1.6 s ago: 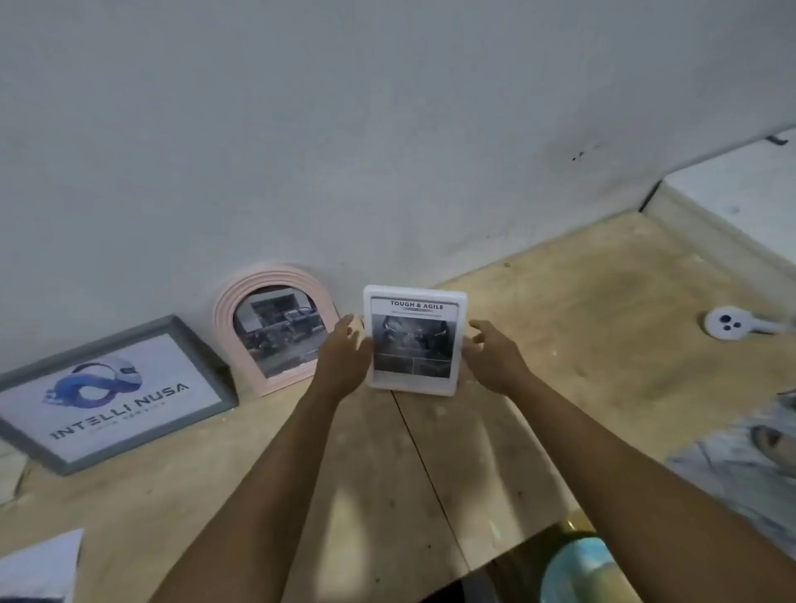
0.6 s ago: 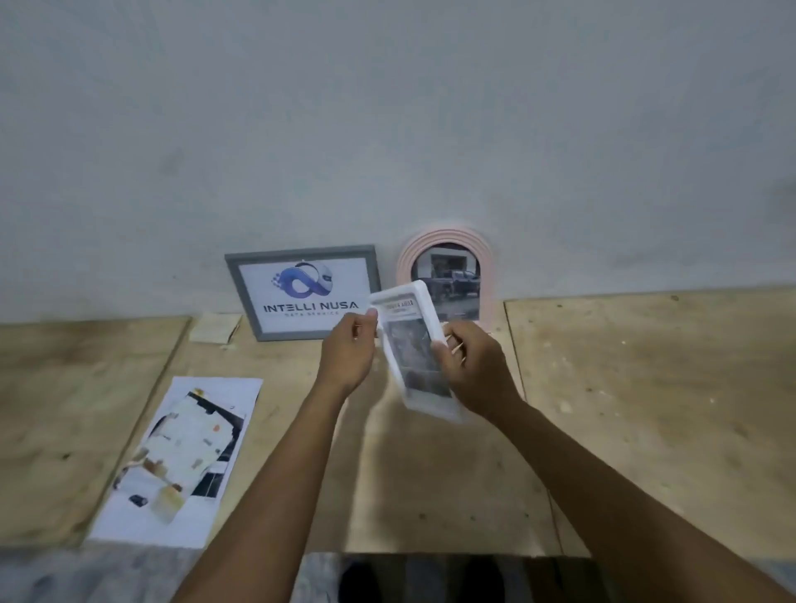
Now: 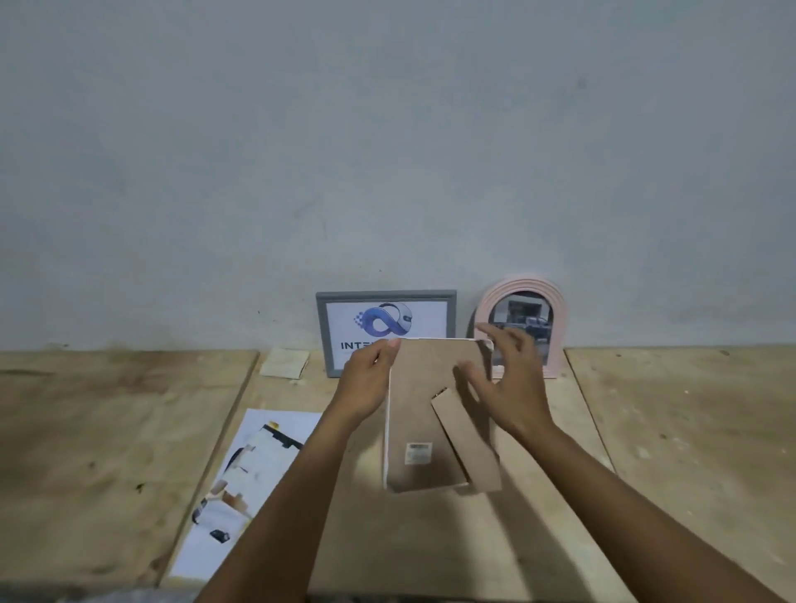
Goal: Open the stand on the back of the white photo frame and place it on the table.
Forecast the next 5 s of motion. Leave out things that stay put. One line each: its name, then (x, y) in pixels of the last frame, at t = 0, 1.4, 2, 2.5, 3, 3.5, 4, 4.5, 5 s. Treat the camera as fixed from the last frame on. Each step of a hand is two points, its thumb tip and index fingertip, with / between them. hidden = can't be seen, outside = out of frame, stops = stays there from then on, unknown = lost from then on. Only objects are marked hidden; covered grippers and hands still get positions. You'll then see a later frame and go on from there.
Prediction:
white photo frame: (438, 414) (422, 385) (432, 379) (425, 375) (426, 381) (408, 402) (412, 415) (406, 437) (401, 427)
brown backing board with stand: (438, 414) (423, 385) (433, 379) (426, 376) (427, 381) (409, 403) (413, 416) (407, 437) (402, 427)
left hand: (392, 339)/(407, 360) (371, 331)/(389, 343) (377, 378)/(397, 394) (371, 361)/(391, 377) (368, 365)/(383, 377) (361, 372)/(376, 388) (353, 365)/(370, 373) (373, 362)/(378, 367) (348, 355)/(361, 364)
right hand: (463, 363)/(475, 329) (414, 365)/(438, 330) (427, 351)/(460, 331) (423, 346)/(456, 333) (428, 350)/(460, 342) (407, 365)/(438, 323) (457, 356)/(450, 365) (412, 362)/(406, 362) (441, 368)/(437, 363)

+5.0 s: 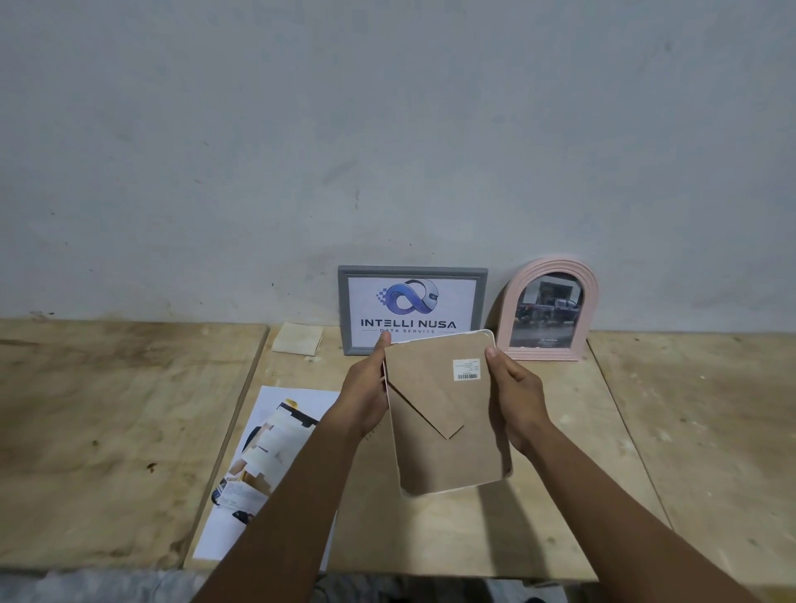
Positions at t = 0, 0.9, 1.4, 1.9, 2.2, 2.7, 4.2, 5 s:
white photo frame: (448, 412) (455, 417) (458, 421) (457, 428) stops
brown backing board with stand: (448, 412) (455, 417) (458, 420) (457, 428) (463, 432) (470, 432) (464, 441) (461, 442)
left hand: (391, 336)/(402, 345) (401, 330)/(417, 339) (408, 405)/(416, 423) (409, 404)/(421, 421) (415, 409)/(428, 425) (407, 413)/(423, 429) (381, 405)/(402, 427) (416, 426)/(430, 432)
right hand: (489, 351)/(481, 346) (500, 357)/(485, 359) (508, 365)/(496, 380) (460, 407)/(479, 398) (449, 427)/(475, 419) (461, 419)/(488, 415) (504, 414)/(500, 424) (498, 439)/(497, 453)

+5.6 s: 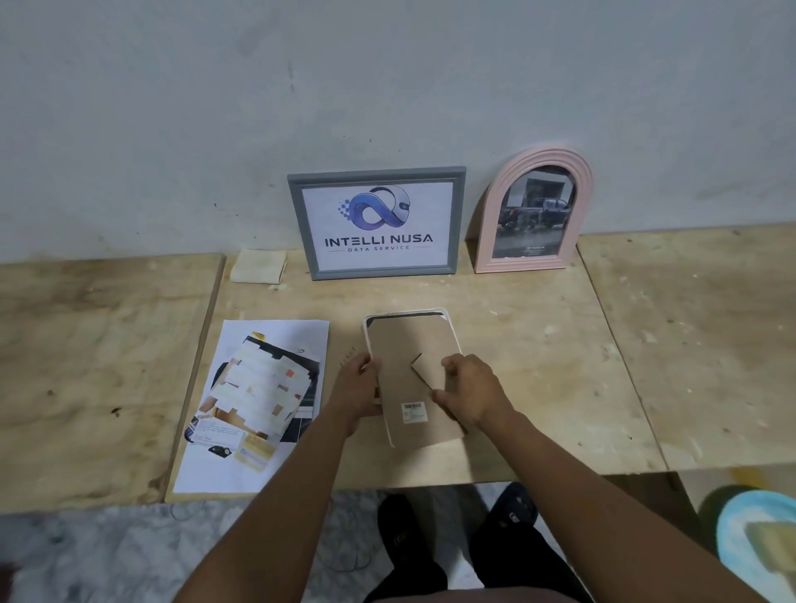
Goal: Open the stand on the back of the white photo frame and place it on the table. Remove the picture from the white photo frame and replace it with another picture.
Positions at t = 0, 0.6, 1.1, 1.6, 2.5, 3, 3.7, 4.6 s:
white photo frame: (414, 377) (419, 380) (425, 374) stops
brown backing board with stand: (417, 380) (474, 338) (554, 318) (540, 363) stops
left hand: (378, 360)/(389, 363) (382, 374)/(382, 369) (392, 362)/(389, 365) stops
right hand: (433, 392)/(444, 364) (480, 357)/(482, 343) (559, 333)/(585, 312) (520, 375)/(523, 353) (458, 339)/(461, 321) (452, 346)/(461, 317) (461, 340)/(464, 314) (438, 347)/(437, 341)

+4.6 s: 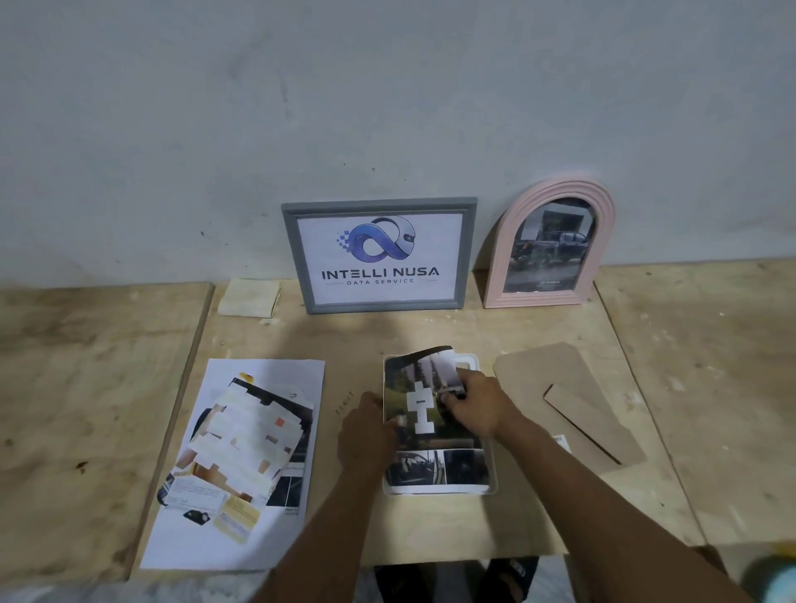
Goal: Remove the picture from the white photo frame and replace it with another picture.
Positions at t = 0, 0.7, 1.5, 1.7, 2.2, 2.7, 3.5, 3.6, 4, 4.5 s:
dark car picture with rounded corners: (435, 419) (450, 395) (234, 432) (146, 461) (85, 488) (78, 488) stops
picture with white patched back: (235, 455) (235, 455) (235, 455) (235, 455) (235, 455) (245, 454) (231, 432) (233, 419) (344, 405) (443, 422)
left hand: (398, 414)/(382, 403) (408, 382)/(410, 399) (154, 431)/(155, 430) (67, 471)/(88, 460) (41, 478)/(47, 473) (214, 467)/(206, 418) (189, 404)/(190, 427) (185, 390)/(191, 414) (297, 391)/(302, 402) (395, 408)/(402, 404)
right hand: (446, 396)/(444, 388) (494, 373)/(503, 392) (284, 406)/(292, 385) (182, 449)/(171, 448) (197, 455)/(209, 435) (267, 470)/(300, 412) (245, 450)/(306, 383) (256, 414)/(306, 384) (382, 405)/(392, 410) (486, 416)/(493, 421)

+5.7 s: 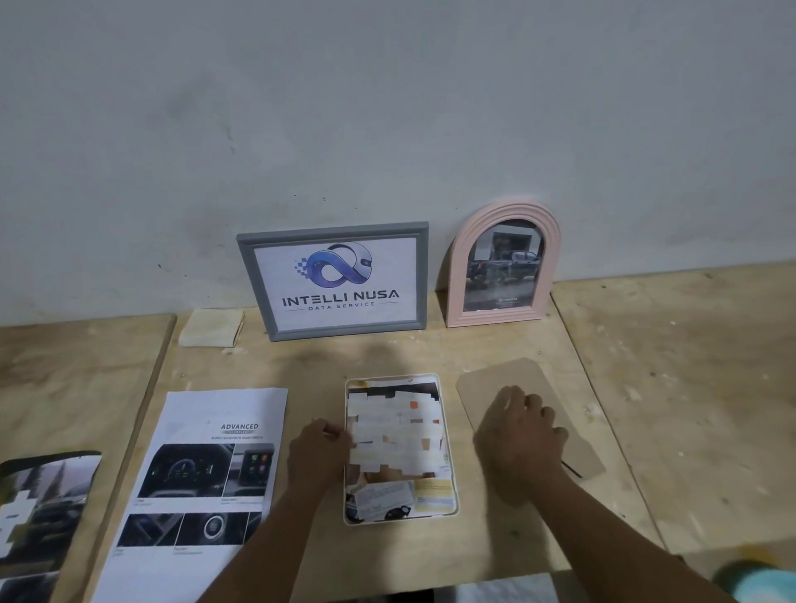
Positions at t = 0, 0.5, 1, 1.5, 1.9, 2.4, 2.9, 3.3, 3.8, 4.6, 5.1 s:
white photo frame: (399, 448) (407, 444) (404, 442) (400, 442) (400, 444) (405, 453) (393, 460) (391, 460) (387, 460) (390, 419) (391, 399)
brown backing board with stand: (529, 423) (522, 412) (414, 432) (403, 439) (401, 444) (407, 454) (394, 462) (394, 461) (390, 460) (391, 417) (391, 398)
left hand: (344, 434)/(343, 437) (349, 430)/(349, 433) (350, 424)/(349, 430) (345, 428)/(349, 426) (345, 429)/(352, 421) (356, 416)/(350, 426) (357, 388)/(354, 397) (357, 385)/(355, 393) (353, 384)/(353, 389) (344, 413)/(349, 412) (343, 397)/(349, 398)
right hand: (494, 415)/(505, 405) (515, 419)/(541, 401) (404, 428)/(429, 412) (396, 444)/(418, 423) (402, 439)/(419, 422) (433, 376)/(434, 385) (419, 386)/(422, 389) (419, 388)/(419, 388) (421, 387)/(422, 384) (433, 439)/(436, 441) (441, 436)/(437, 434)

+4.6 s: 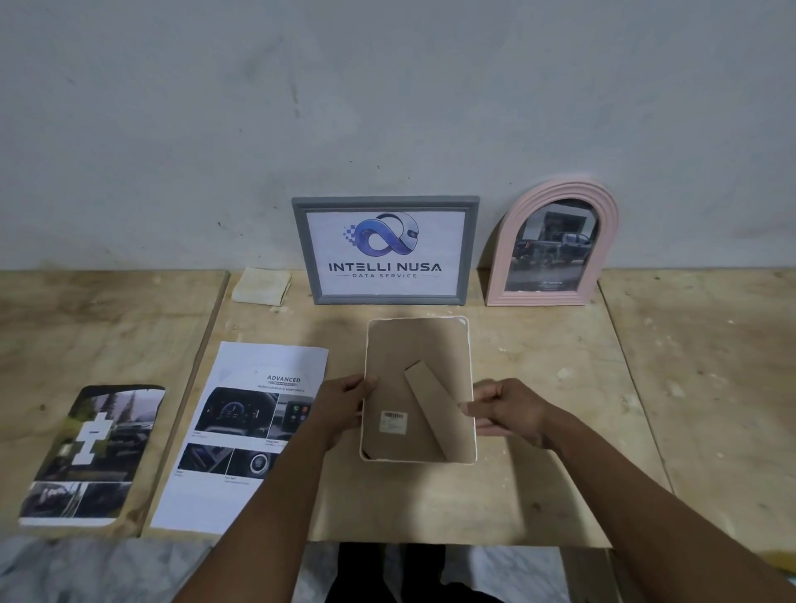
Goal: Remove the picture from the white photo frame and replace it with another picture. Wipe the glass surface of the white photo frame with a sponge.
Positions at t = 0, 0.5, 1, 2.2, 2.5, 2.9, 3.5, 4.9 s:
white photo frame: (419, 389) (422, 371) (427, 354) (412, 380) (403, 390) (371, 405) (300, 346) (134, 363)
brown backing board with stand: (419, 389) (422, 371) (427, 354) (412, 380) (403, 390) (371, 405) hidden hidden
left hand: (376, 380)/(380, 379) (376, 365)/(381, 366) (379, 352)/(385, 355) (374, 380)/(371, 397) (354, 382)/(359, 401) (322, 408)/(313, 430) (304, 345)/(330, 363) (38, 357)/(78, 366)
right hand: (460, 412)/(463, 414) (469, 409)/(465, 407) (499, 392)/(478, 390) (448, 402)/(480, 394) (440, 412)/(471, 401) (409, 434)/(440, 432) (374, 406)/(363, 393) (255, 301)/(261, 288)

